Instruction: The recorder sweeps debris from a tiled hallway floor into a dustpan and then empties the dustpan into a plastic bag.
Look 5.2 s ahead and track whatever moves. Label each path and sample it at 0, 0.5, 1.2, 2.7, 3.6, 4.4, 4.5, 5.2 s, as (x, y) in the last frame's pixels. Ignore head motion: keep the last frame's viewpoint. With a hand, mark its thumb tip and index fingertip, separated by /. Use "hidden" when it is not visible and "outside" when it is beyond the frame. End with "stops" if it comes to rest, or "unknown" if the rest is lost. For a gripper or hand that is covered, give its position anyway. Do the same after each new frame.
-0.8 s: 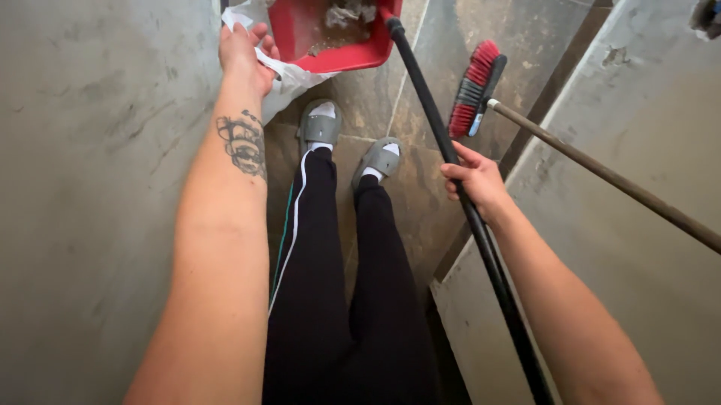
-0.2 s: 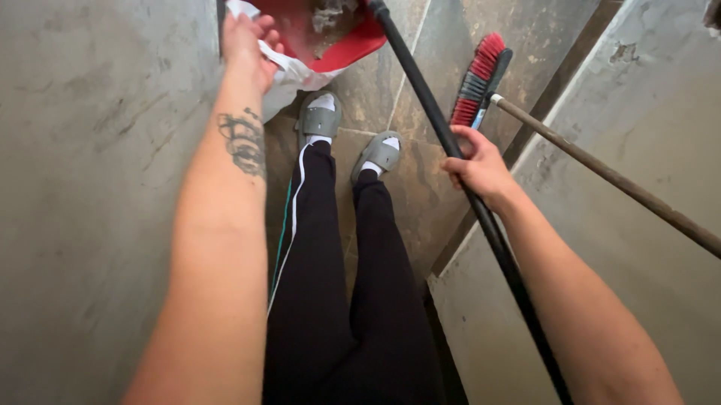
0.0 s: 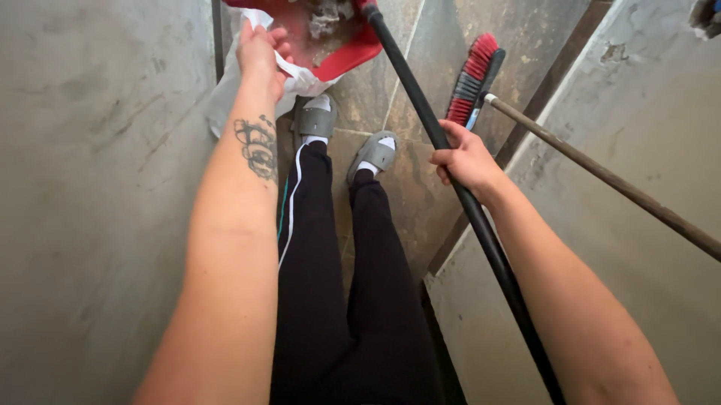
red long-handled dustpan: (324, 32) (302, 31) (348, 15) outside outside outside outside outside
white plastic bag: (234, 84) (268, 88) (241, 52) outside outside outside outside outside
left hand: (259, 28)/(259, 15) (214, 30)/(197, 17) (323, 21)/(320, 4) outside outside outside outside outside
right hand: (434, 158)/(432, 124) (441, 165)/(439, 135) (415, 146)/(421, 116) (469, 110)/(496, 71) (502, 135)/(527, 94) (507, 94)/(543, 55) (514, 85)/(553, 47) (622, 96)/(700, 33)

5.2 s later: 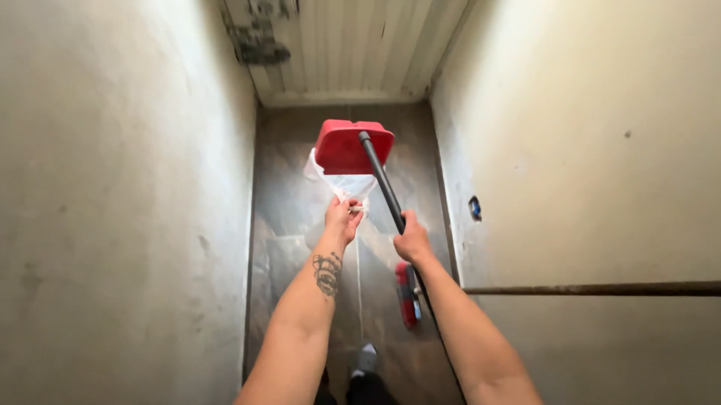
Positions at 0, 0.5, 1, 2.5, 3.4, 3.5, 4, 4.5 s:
red long-handled dustpan: (351, 147) (338, 143) (344, 172) (378, 189) (387, 252) (387, 251) (398, 235) (412, 245)
white plastic bag: (341, 186) (302, 186) (308, 204) (322, 232) (318, 256) (323, 254) (350, 247) (364, 246)
left hand: (348, 201)/(348, 191) (340, 177)/(339, 167) (343, 204)/(342, 194) (314, 224)/(313, 214) (366, 267)/(360, 247) (380, 273)/(373, 249) (411, 273)/(412, 258) (417, 251)/(419, 242)
right hand: (399, 232)/(404, 210) (392, 232)/(397, 211) (393, 256)/(399, 234) (433, 255)/(431, 262) (393, 269)/(392, 274) (391, 269)/(390, 275) (397, 262)/(385, 261) (471, 267)/(461, 276)

